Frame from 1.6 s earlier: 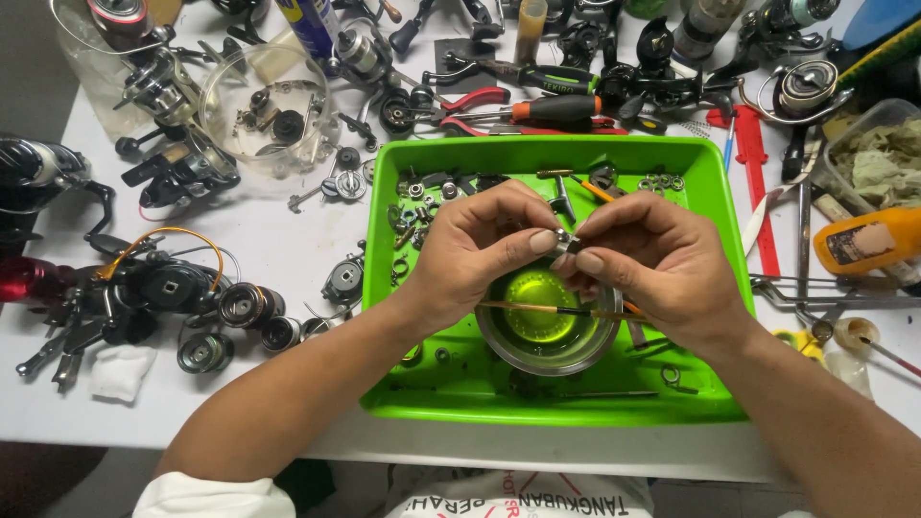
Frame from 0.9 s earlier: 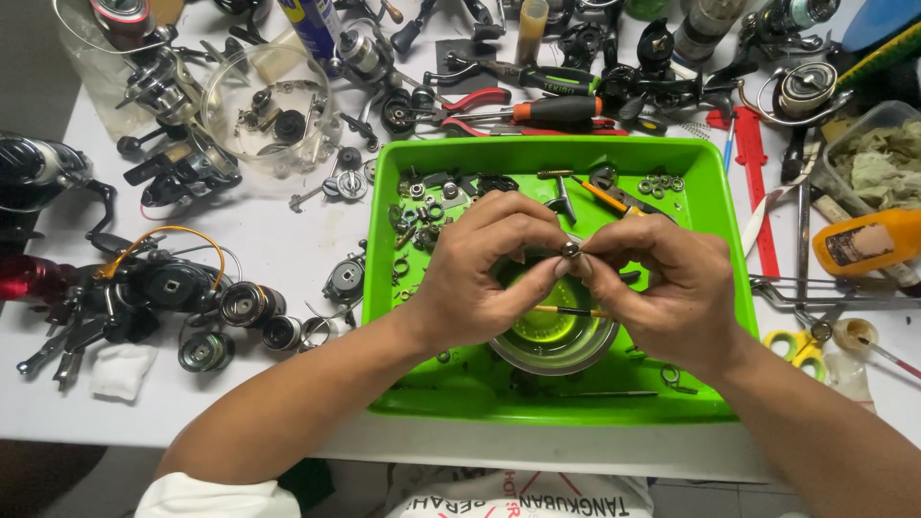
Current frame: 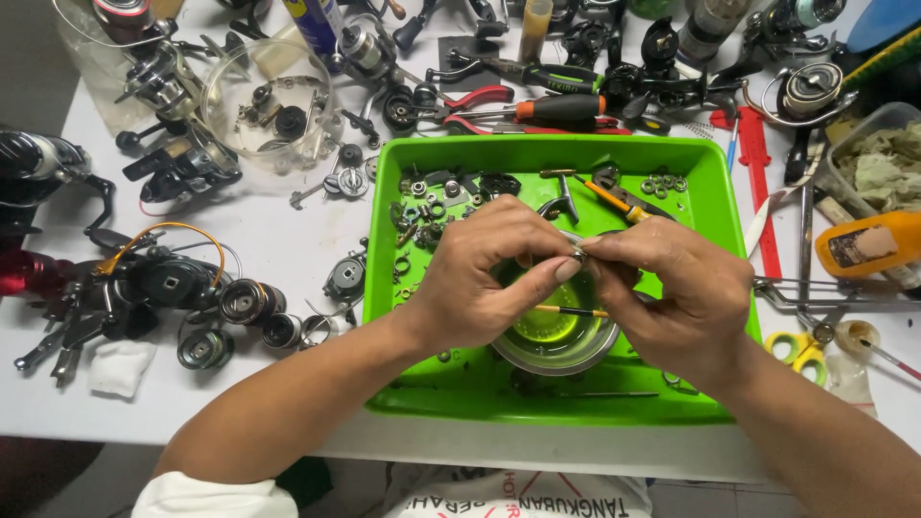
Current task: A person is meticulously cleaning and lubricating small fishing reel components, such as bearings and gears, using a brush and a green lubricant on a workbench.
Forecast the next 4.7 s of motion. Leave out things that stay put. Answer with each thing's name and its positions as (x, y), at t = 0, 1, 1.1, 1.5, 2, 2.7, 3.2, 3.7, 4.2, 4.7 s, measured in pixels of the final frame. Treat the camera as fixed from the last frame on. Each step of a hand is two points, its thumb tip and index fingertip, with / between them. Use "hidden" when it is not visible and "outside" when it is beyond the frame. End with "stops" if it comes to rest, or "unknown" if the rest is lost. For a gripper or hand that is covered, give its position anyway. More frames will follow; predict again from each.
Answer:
small metal reel bearing assembly: (578, 253) (576, 248) (573, 251) (568, 237) (578, 239) (573, 262) (573, 260) (572, 258) hidden hidden
left hand: (575, 265)/(572, 265) (569, 258)/(568, 258) (566, 257)/(567, 256) (559, 244)/(563, 252) (574, 253)/(567, 245) (563, 258)/(572, 255) (570, 270)/(572, 267) (572, 267)/(562, 271) (572, 267)/(565, 269) (570, 261)/(576, 266)
right hand: (587, 259)/(587, 247) (591, 260)/(603, 234) (596, 254)/(605, 226) (616, 236)/(602, 217) (597, 252)/(592, 233) (585, 262)/(580, 278) (590, 268)/(583, 289) (585, 261)/(588, 289) (590, 261)/(586, 284) (586, 264)/(577, 287)

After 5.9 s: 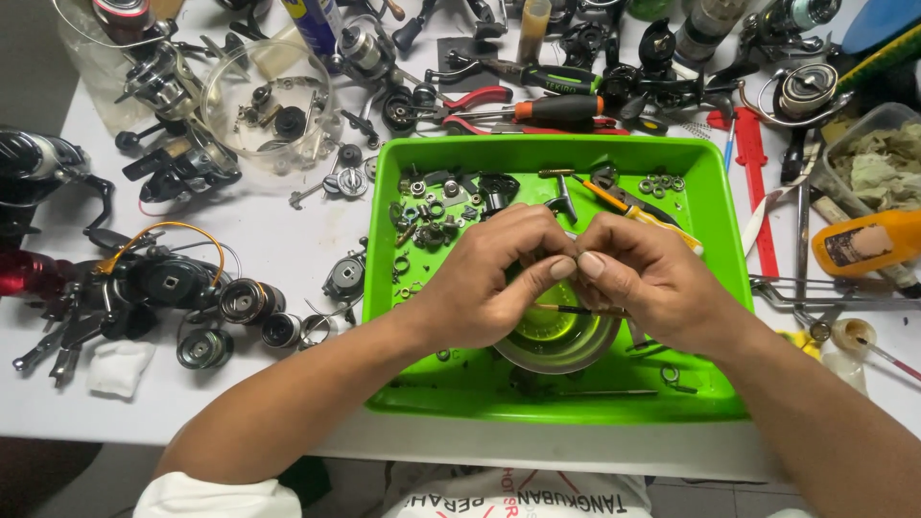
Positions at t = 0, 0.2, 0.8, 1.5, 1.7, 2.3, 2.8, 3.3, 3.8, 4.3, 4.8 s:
left hand: (572, 259)/(575, 267) (576, 263)/(576, 269) (564, 254)/(566, 261) (568, 257)/(565, 263) (572, 268)/(566, 272) stops
right hand: (582, 260)/(577, 283) (583, 256)/(577, 285) (576, 253)/(569, 274) (587, 249)/(583, 258) (579, 258)/(577, 274) (579, 268)/(575, 287) (580, 269)/(575, 285) (585, 269)/(581, 285) stops

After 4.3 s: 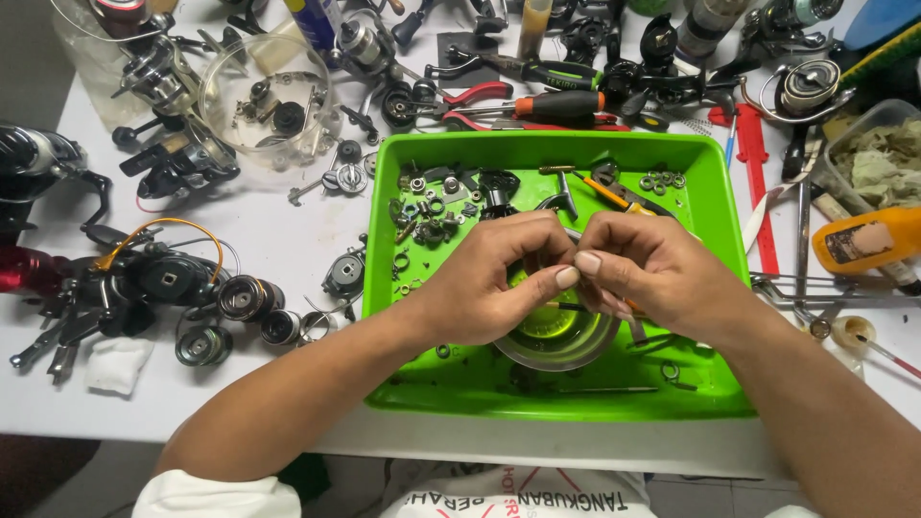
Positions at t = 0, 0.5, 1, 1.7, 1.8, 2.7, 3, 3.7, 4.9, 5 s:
small metal reel bearing assembly: (576, 256) (575, 253) (574, 250) (570, 246) (569, 247) hidden hidden (572, 254) (565, 232) (567, 233)
left hand: (574, 271)/(563, 276) (575, 267)/(564, 274) (570, 260)/(567, 263) (572, 263)/(565, 265) (574, 264)/(569, 266) (573, 264)/(562, 268) (571, 263)/(560, 270) (565, 258)/(558, 264) (559, 236)/(556, 237) (561, 238)/(557, 239)
right hand: (578, 263)/(582, 284) (580, 259)/(584, 280) (583, 255)/(584, 268) (579, 249)/(586, 271) (581, 250)/(588, 273) (584, 257)/(584, 271) (583, 257)/(582, 272) (590, 257)/(592, 250) (595, 230)/(601, 242) (593, 236)/(598, 252)

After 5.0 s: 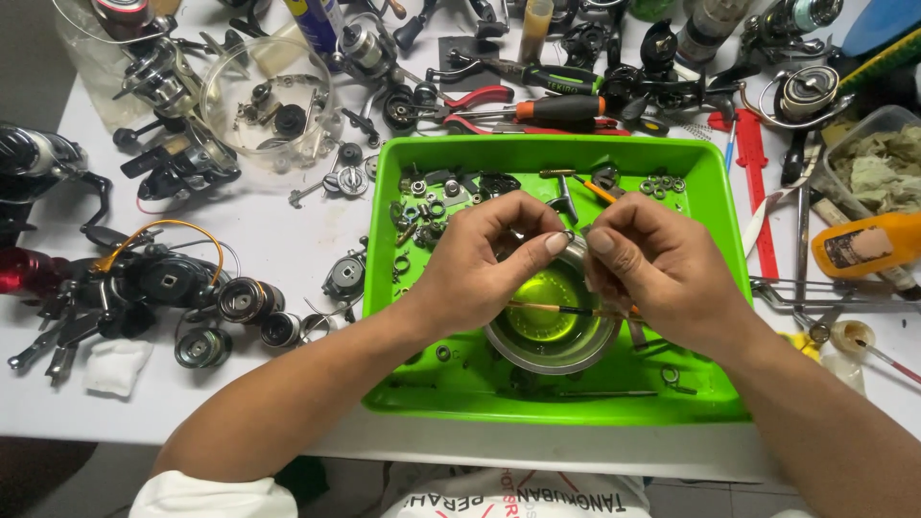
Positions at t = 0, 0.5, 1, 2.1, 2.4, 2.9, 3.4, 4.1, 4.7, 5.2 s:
small metal reel bearing assembly: (568, 236) (573, 243) (573, 247) (561, 222) (575, 240) (573, 236) (567, 251) (578, 256) stops
left hand: (562, 241)/(559, 242) (569, 251)/(565, 253) (572, 257)/(570, 253) (557, 229)/(555, 230) (573, 250)/(567, 251) (571, 251)/(566, 242) (572, 261)/(575, 257) (577, 268)/(574, 263) stops
right hand: (595, 239)/(599, 255) (583, 245)/(583, 265) (582, 244)/(587, 267) (593, 234)/(589, 224) (586, 240)/(590, 249) (585, 235)/(587, 243) (570, 249)/(585, 266) (586, 258)/(583, 278) stops

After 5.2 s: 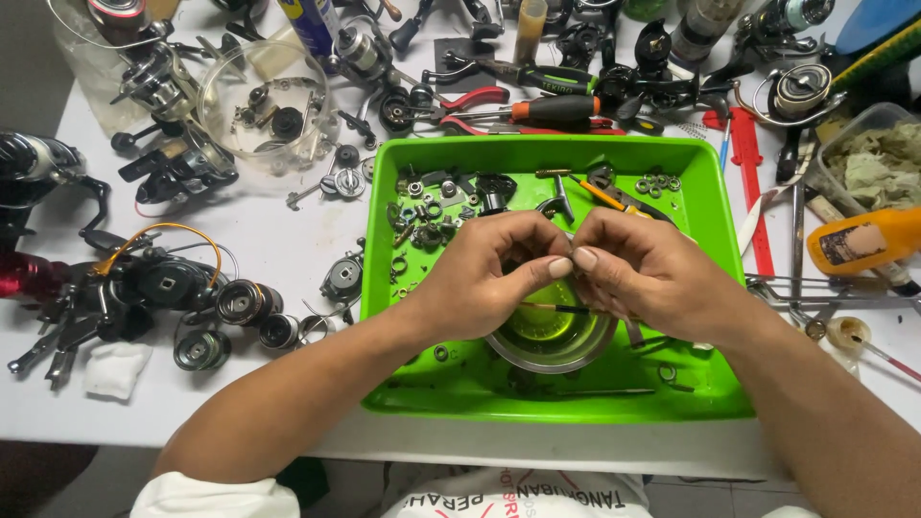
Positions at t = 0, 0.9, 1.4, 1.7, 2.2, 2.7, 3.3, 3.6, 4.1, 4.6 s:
small metal reel bearing assembly: (571, 255) (557, 235) (566, 254) (568, 246) (558, 245) (562, 248) (561, 251) (564, 251) hidden hidden
left hand: (570, 264)/(566, 266) (554, 244)/(551, 245) (568, 261)/(563, 260) (566, 257)/(559, 256) (563, 263)/(561, 260) (563, 263)/(560, 263) (565, 267)/(560, 266) (565, 264)/(562, 264) stops
right hand: (578, 256)/(576, 276) (596, 228)/(580, 225) (577, 255)/(588, 243) (579, 245)/(576, 240) (572, 248)/(567, 269) (572, 252)/(566, 271) (567, 252)/(567, 273) (573, 253)/(567, 270) (566, 244)/(565, 268) (567, 248)/(567, 271)

